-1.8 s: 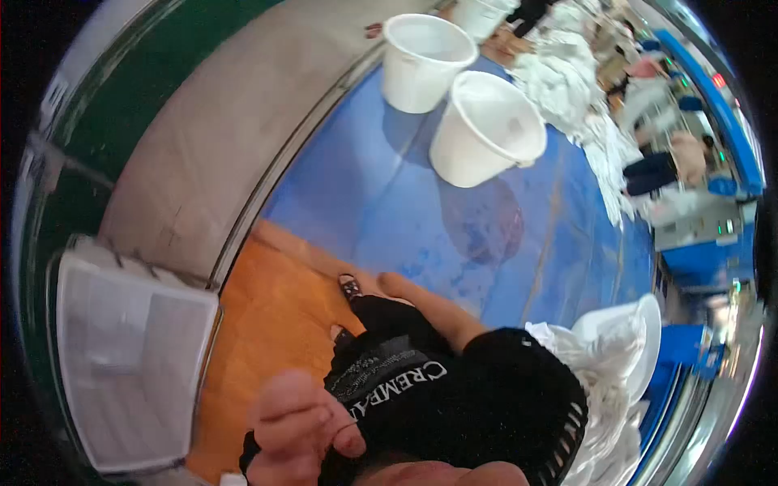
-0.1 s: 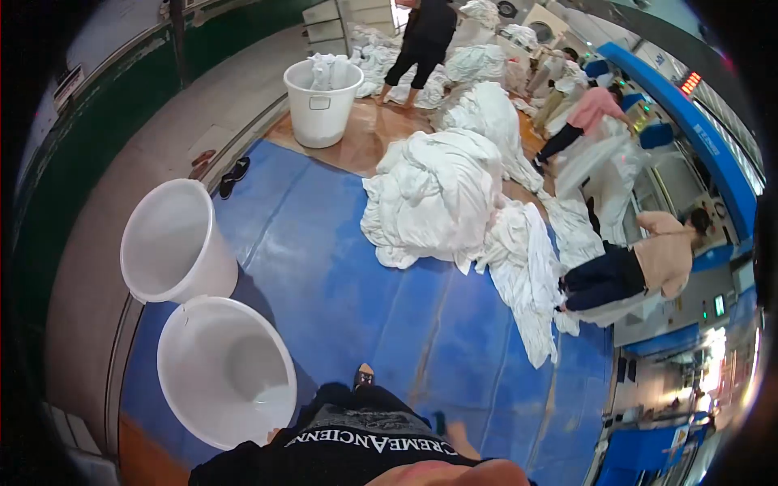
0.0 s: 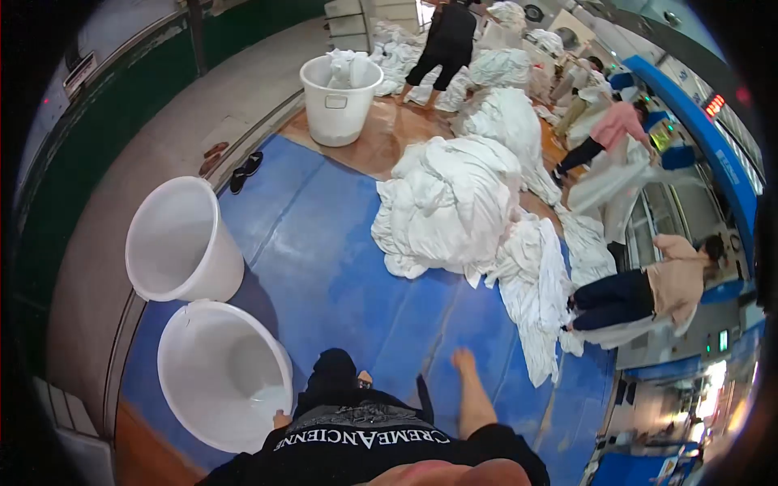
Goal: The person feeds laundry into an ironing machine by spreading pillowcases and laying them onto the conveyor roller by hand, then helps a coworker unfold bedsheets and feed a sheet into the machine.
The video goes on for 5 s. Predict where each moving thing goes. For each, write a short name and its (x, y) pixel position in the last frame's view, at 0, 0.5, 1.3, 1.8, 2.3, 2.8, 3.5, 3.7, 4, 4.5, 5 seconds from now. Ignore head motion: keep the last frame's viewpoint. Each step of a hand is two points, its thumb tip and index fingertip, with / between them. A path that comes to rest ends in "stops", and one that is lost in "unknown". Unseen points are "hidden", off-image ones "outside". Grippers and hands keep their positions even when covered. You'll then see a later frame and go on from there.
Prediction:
left hand: (290, 411)/(283, 408) (284, 309)/(283, 314) (260, 257)/(261, 258) (232, 196)/(233, 197) (292, 218)/(299, 222) (395, 266)/(394, 272) (460, 313)/(458, 311) (483, 334)/(482, 330) (577, 482)/(587, 482) outside unknown
right hand: (453, 356)/(454, 358) (372, 254)/(373, 259) (317, 119)/(319, 123) (292, 140)/(295, 145) (294, 143)/(299, 145) (297, 254)/(299, 254) (311, 358)/(302, 351) (343, 403)/(336, 399) outside outside outside

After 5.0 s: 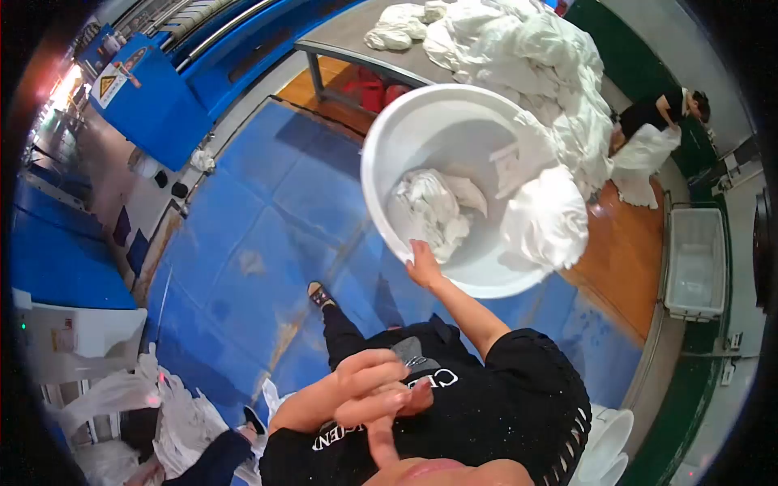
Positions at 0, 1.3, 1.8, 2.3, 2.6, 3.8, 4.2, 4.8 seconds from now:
small crumpled white linen piece: (399, 27) (399, 27) (399, 27) (404, 28) (351, 8) outside outside outside
left hand: (423, 376)/(419, 456) outside outside outside (314, 9)/(317, 16) outside outside outside
right hand: (409, 261)/(412, 241) (305, 59)/(308, 63) (321, 56)/(323, 62) (383, 40)/(402, 42) (337, 10)/(337, 13) outside (356, 5)/(361, 9) outside/(370, 3)

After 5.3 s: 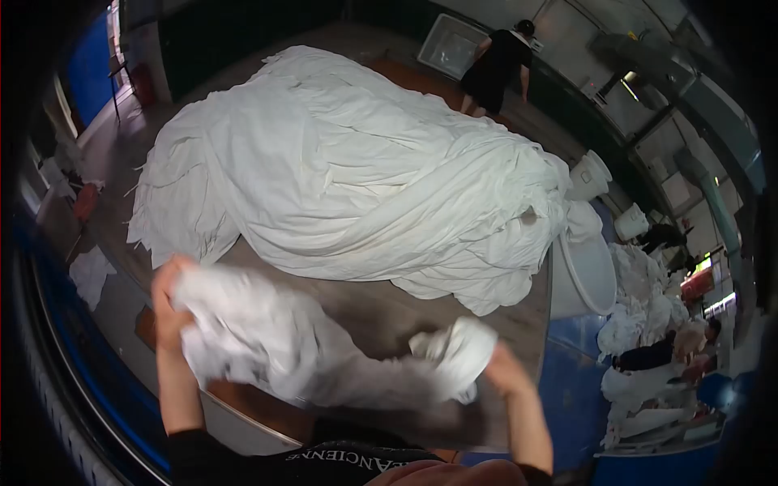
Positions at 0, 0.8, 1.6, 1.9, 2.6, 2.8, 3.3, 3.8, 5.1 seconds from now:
small crumpled white linen piece: (310, 352) (334, 73) hidden hidden hidden hidden hidden hidden hidden
left hand: (189, 309)/(190, 266) (364, 394)/(362, 394) (513, 485)/outside outside outside (658, 482)/outside (678, 445)/(671, 453) (672, 412)/(670, 409) (596, 310)/(587, 308)
right hand: (472, 349)/(465, 340) (383, 355)/(382, 345) (408, 421)/(406, 418) (432, 437)/(430, 435) (520, 478)/(515, 477) (538, 484)/(533, 483) (567, 468)/(563, 468) (638, 406)/(634, 406) (675, 284)/(672, 289)

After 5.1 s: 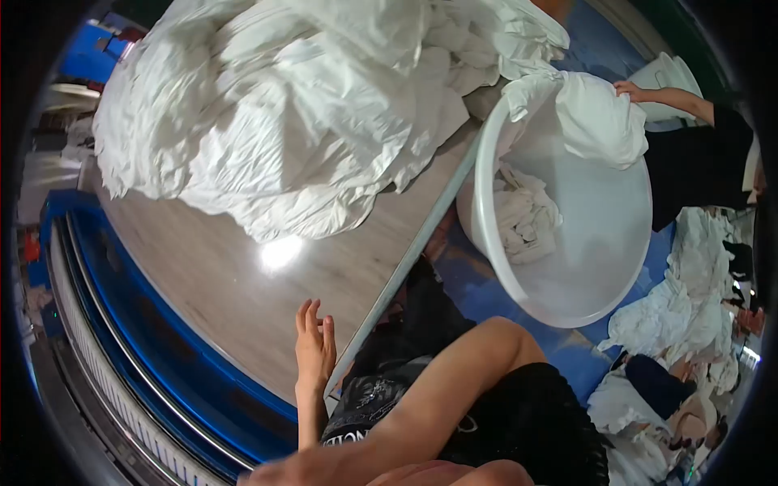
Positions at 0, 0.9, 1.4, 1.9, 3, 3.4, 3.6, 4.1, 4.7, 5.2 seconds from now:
large white bedsheet: hidden hidden hidden hidden (168, 275) (160, 302) (162, 280) (150, 232) (187, 289) (203, 350)
heap of white bedsheets: (292, 109) (323, 99) (343, 76) (294, 73) (121, 200) (121, 200) (219, 94) (267, 88) stops
left hand: (327, 317)/(319, 302) (308, 196)/(321, 214) (316, 172)/(322, 169) (284, 210)/(280, 216) (240, 383)/(232, 369) (217, 433)/(211, 429) (233, 431)/(220, 427) (250, 235)/(224, 221) (242, 391)/(241, 376) (295, 380)/(295, 369)
right hand: outside (448, 107)/(454, 106) (412, 137)/(411, 141) (445, 113)/(447, 108) (181, 224)/(191, 216) (183, 124)/(190, 98) (202, 31)/outside (163, 245)/(169, 231) (226, 210)/(222, 203) (290, 358)/(295, 353)

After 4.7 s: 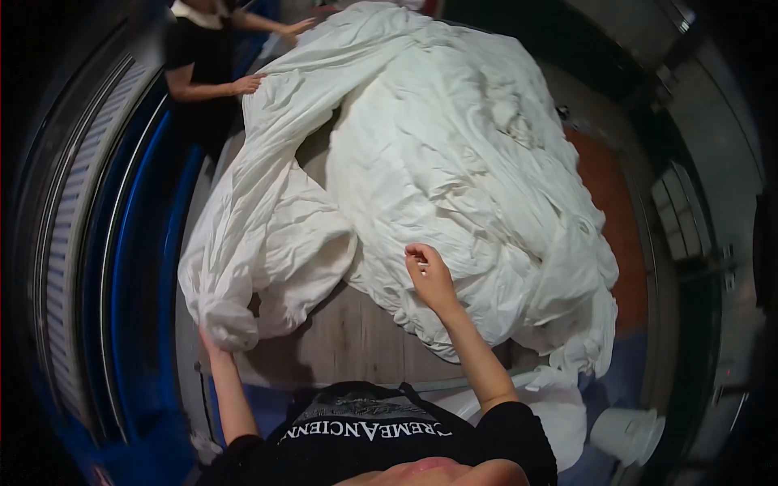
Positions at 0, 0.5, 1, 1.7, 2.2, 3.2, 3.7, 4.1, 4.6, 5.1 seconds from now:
large white bedsheet: (270, 207) (237, 263) (173, 325) (196, 324) (142, 323) (133, 284) (93, 310) (103, 338) (62, 345) (62, 349)
left hand: (206, 309)/(218, 300) (281, 373)/(281, 362) (175, 402)/(185, 396) (176, 414)/(184, 403) (148, 402)/(172, 401) (81, 377)/(81, 373) (75, 372)/(79, 368) (83, 380)/(83, 382) unknown
right hand: (405, 259)/(406, 250) (292, 356)/(291, 353) (196, 403)/(199, 403) (220, 415)/(216, 399) (172, 421)/(175, 417) (170, 354)/(180, 350) (128, 363)/(128, 356) (127, 397)/(129, 390) (155, 355)/(152, 339) (153, 388)/(155, 376)

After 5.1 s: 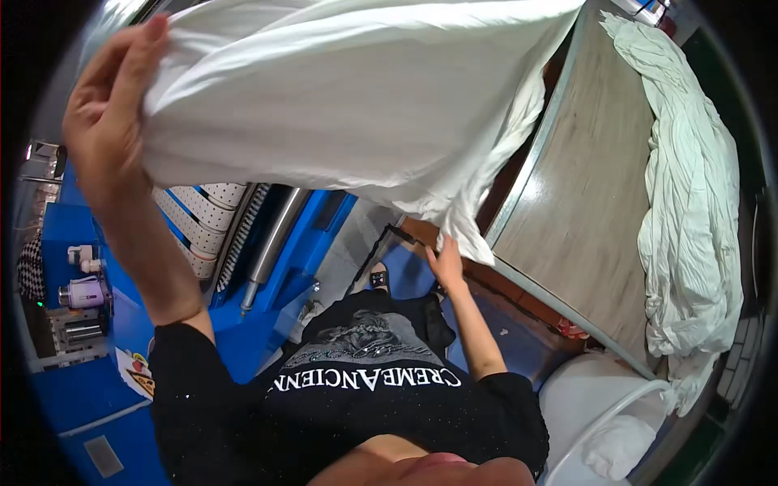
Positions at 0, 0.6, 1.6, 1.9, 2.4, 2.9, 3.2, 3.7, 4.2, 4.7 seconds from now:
large white bedsheet: (353, 103) (386, 106) (397, 76) (369, 69) (339, 49) (341, 58) (359, 49) (366, 62) (341, 97) (336, 105)
left hand: (147, 39)/(160, 20) (226, 73)/(234, 79) (253, 112)/(258, 109) (223, 129)/(225, 124) (207, 103)/(199, 116) (290, 211)/(291, 202) (345, 213)/(347, 208) (322, 165)/(339, 163) (337, 163)/(348, 187) (343, 171)/(350, 185)
right hand: (430, 248)/(445, 235) (501, 274)/(500, 253) (411, 227)/(410, 217) (382, 225)/(386, 219) (338, 192)/(339, 187) (312, 174)/(308, 167) (296, 185)/(295, 155) (273, 185)/(283, 148) (422, 273)/(431, 268) (379, 234)/(385, 228)

